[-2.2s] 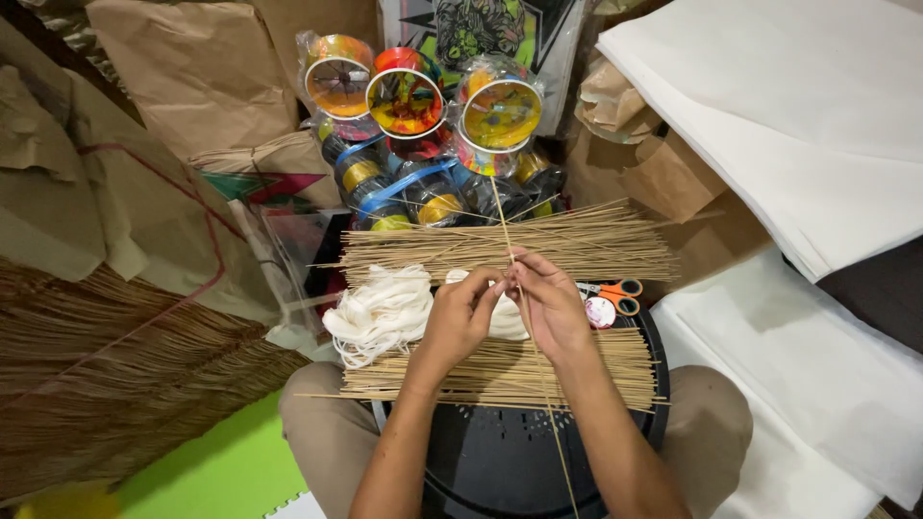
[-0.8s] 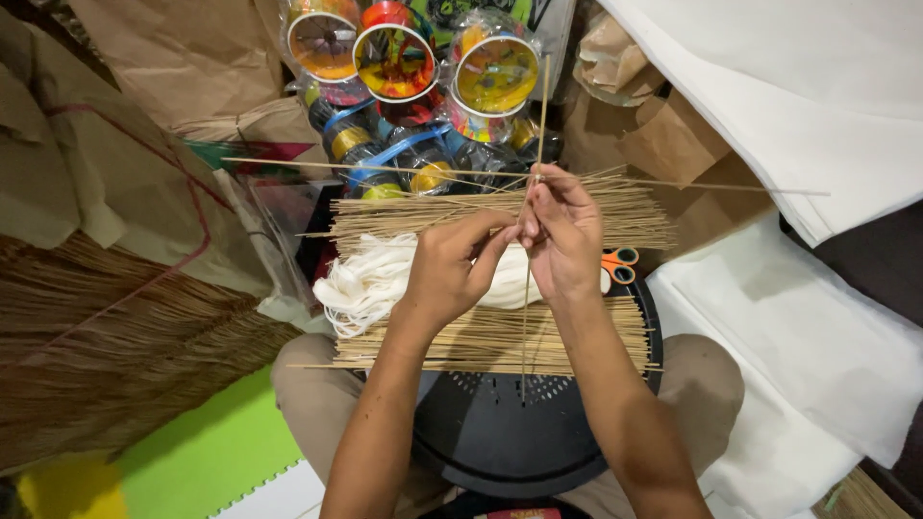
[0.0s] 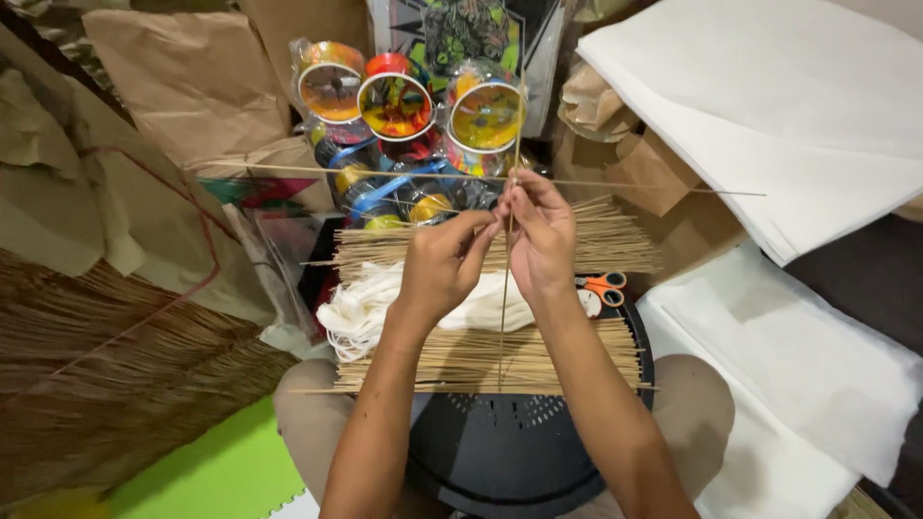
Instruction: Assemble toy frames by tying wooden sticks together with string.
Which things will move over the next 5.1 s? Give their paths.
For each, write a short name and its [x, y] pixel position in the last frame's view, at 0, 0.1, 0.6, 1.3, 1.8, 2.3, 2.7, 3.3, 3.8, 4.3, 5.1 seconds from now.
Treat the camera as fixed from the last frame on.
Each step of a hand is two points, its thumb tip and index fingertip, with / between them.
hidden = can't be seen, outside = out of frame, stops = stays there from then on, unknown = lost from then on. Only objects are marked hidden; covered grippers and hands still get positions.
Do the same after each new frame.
cross-shaped wooden stick frame: [515, 179] [514, 178] [515, 181] [515, 190] [517, 189] [508, 245] [495, 295] [495, 299] [479, 315] [498, 310] [500, 309]
left hand: [499, 226]/[505, 225] [496, 223]/[505, 223] [497, 226]/[508, 227] [500, 233]/[509, 231] [500, 232]/[509, 232] [489, 282]/[497, 275] [479, 335]/[484, 332] [471, 376]/[469, 382] [481, 268]/[477, 278] [395, 210]/[382, 206] [388, 259]/[425, 236]
right hand: [516, 192]/[517, 170] [515, 190]/[515, 168] [519, 192]/[517, 172] [519, 201]/[517, 181] [522, 201]/[519, 181] [512, 253]/[511, 235] [497, 306]/[498, 292] [497, 311]/[497, 298] [481, 324]/[479, 315] [499, 320]/[498, 308] [499, 319]/[499, 308]

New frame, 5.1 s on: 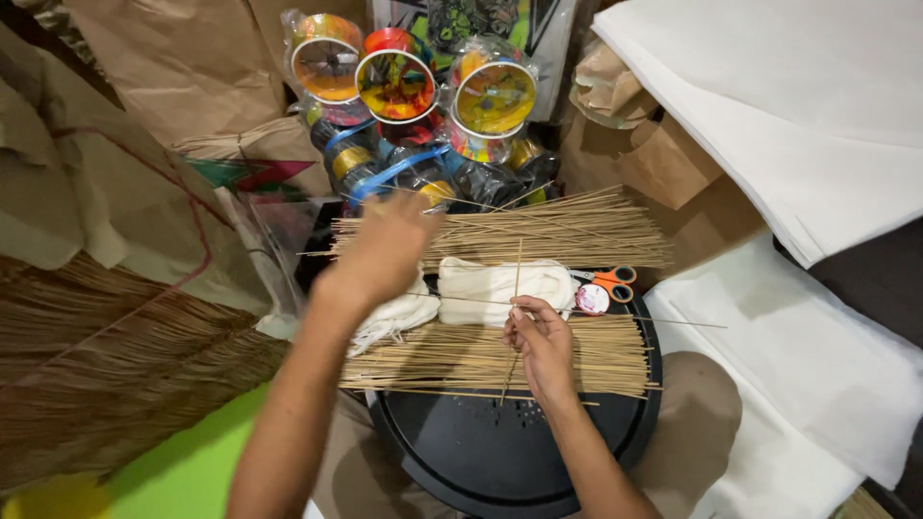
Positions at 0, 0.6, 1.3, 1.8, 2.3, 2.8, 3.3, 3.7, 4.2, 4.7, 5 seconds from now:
cross-shaped wooden stick frame: [515, 304] [518, 306] [516, 305] [499, 324] [523, 328] [539, 324] [553, 318] [552, 295] [514, 301] [515, 309] [546, 311]
left hand: [402, 252]/[440, 229] [488, 307]/[491, 307] [499, 324]/[493, 326] [511, 277]/[505, 269] [491, 285]/[488, 277] [456, 312]/[456, 314] [454, 313]/[452, 315] [487, 377]/[469, 382] [481, 329]/[482, 334] [518, 202]/[515, 199] [473, 238]/[459, 239]
right hand: [514, 314]/[514, 303] [518, 315]/[517, 304] [517, 315]/[515, 304] [498, 333]/[496, 322] [522, 337]/[524, 329] [537, 332]/[534, 324] [551, 322]/[550, 314] [551, 300]/[552, 295] [516, 306]/[515, 300] [517, 315]/[517, 309] [543, 315]/[546, 311]

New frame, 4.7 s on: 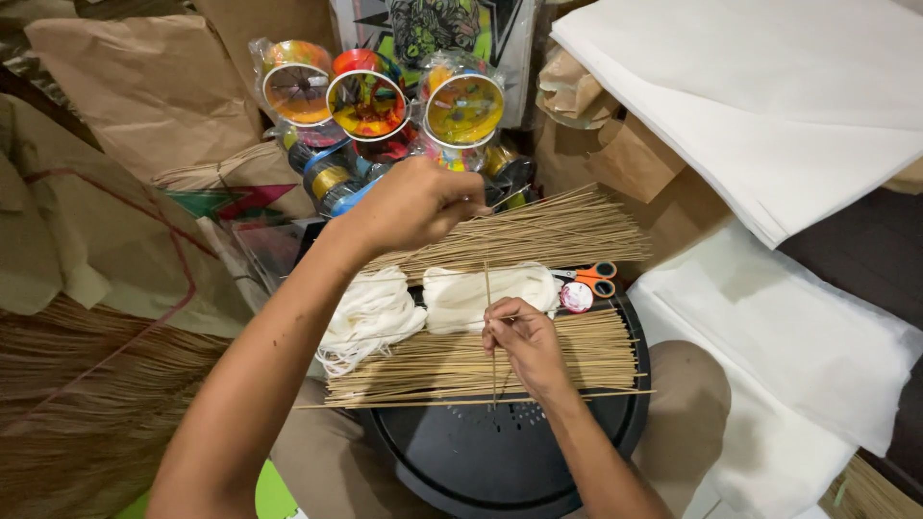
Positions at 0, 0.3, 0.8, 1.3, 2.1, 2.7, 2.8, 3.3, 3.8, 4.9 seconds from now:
cross-shaped wooden stick frame: [490, 317] [520, 317] [547, 290] [579, 290] [526, 294] [509, 295] [508, 296] [506, 288] [482, 308] [557, 305]
left hand: [477, 214]/[474, 211] [442, 251]/[428, 254] [407, 310]/[409, 311] [313, 261]/[313, 246] [513, 302]/[504, 323] [490, 300]/[500, 303] [493, 303]/[504, 308] [476, 323]/[491, 318] [480, 291]/[480, 289] [322, 257]/[324, 252]
right hand: [493, 324]/[492, 317] [518, 321]/[521, 317] [542, 295]/[545, 290] [575, 296]/[577, 287] [528, 299]/[528, 292] [510, 301]/[510, 286] [508, 299]/[507, 283] [507, 297]/[508, 283] [474, 309]/[476, 299] [553, 313]/[553, 302]

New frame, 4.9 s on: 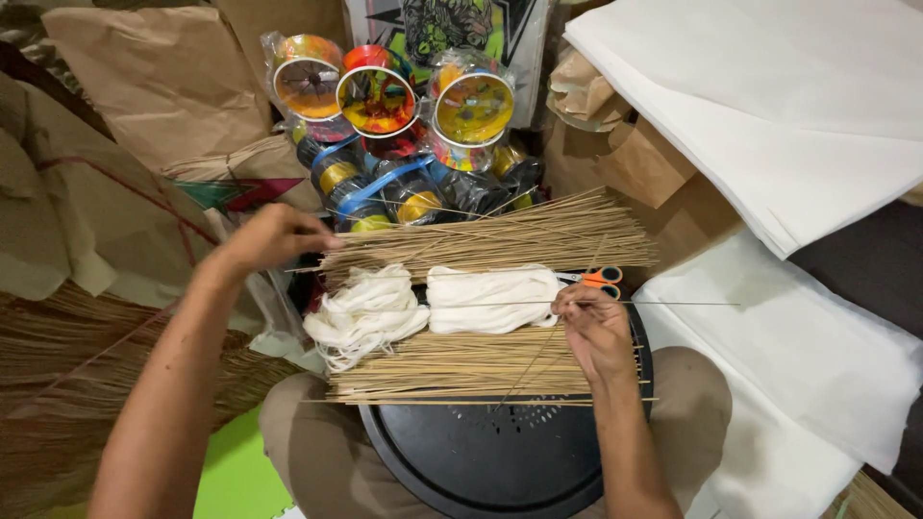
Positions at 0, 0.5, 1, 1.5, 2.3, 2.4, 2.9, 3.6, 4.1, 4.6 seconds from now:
cross-shaped wooden stick frame: [571, 303] [557, 288] [544, 298] [529, 305] [519, 317] [519, 320] [529, 312] [519, 311] stops
left hand: [338, 247]/[339, 243] [390, 289]/[398, 215] [530, 312]/[534, 314] [522, 354]/[513, 307] [505, 324]/[509, 319] [502, 324]/[511, 326] [526, 346]/[524, 332] [510, 334]/[491, 316] [522, 339]/[521, 338] [520, 335]/[518, 330]
right hand: [567, 311]/[567, 300] [553, 296]/[551, 285] [541, 310]/[543, 296] [527, 315]/[529, 304] [519, 318]/[526, 305] [518, 321]/[525, 304] [529, 318]/[528, 307] [519, 315]/[521, 310] [521, 320]/[520, 313] [518, 324]/[517, 314]

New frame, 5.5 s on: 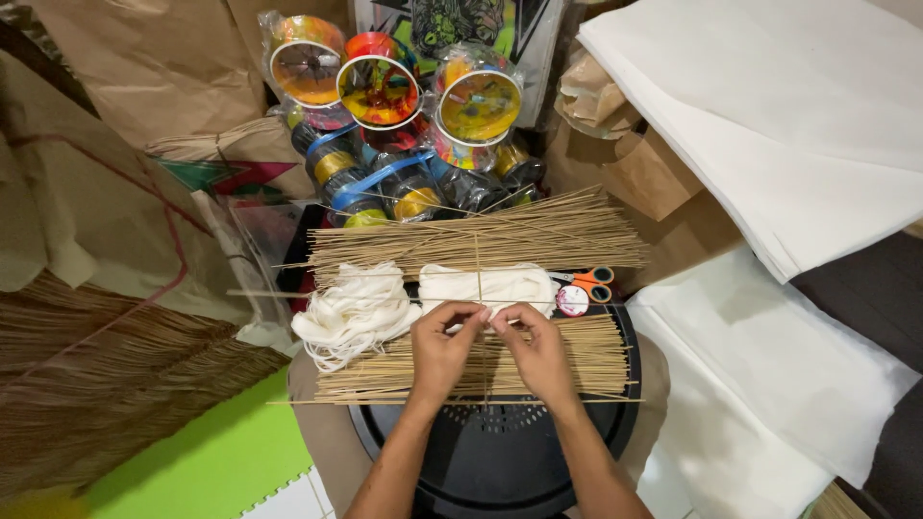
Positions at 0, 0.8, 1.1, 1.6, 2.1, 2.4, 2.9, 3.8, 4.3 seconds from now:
cross-shaped wooden stick frame: [480, 301] [450, 294] [411, 296] [378, 295] [307, 290] [307, 292] [300, 292] [333, 292] [334, 290]
left hand: [486, 313]/[486, 311] [457, 303]/[454, 304] [419, 300]/[416, 306] [384, 301]/[381, 304] [313, 296]/[310, 297] [317, 299]/[315, 299] [311, 299]/[309, 303] [339, 300]/[337, 298] [342, 298]/[340, 296]
right hand: [492, 324]/[489, 322] [536, 338]/[529, 343] [535, 345]/[526, 343] [601, 313]/[597, 310] [633, 275]/[633, 280] [682, 262]/[666, 237] [680, 260]/[715, 223] [411, 259]/[406, 253] [444, 229]/[444, 229]

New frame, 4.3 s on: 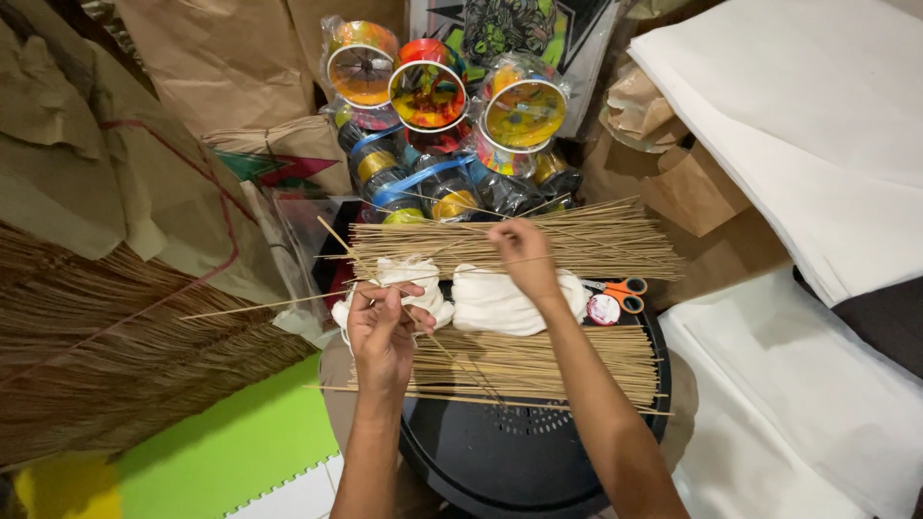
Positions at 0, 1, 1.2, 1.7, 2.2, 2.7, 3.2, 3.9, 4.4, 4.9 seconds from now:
cross-shaped wooden stick frame: [381, 287] [487, 294] [503, 297] [519, 298] [518, 299] [520, 298] [518, 291] [527, 301] [541, 324] [539, 337]
left hand: [388, 295]/[385, 293] [495, 304]/[489, 304] [511, 307]/[506, 309] [526, 309]/[522, 310] [525, 314]/[523, 315] [528, 313]/[524, 307] [522, 307]/[522, 303] [528, 310]/[529, 312] [541, 335]/[544, 338] [540, 347]/[543, 348]
right hand: [486, 236]/[486, 236] [513, 339]/[518, 289] [514, 317]/[510, 298] [534, 303]/[545, 283] [529, 301]/[518, 289] [532, 290]/[527, 293] [529, 298]/[524, 295] [542, 327]/[525, 325] [529, 279]/[539, 285] [523, 273]/[516, 272]

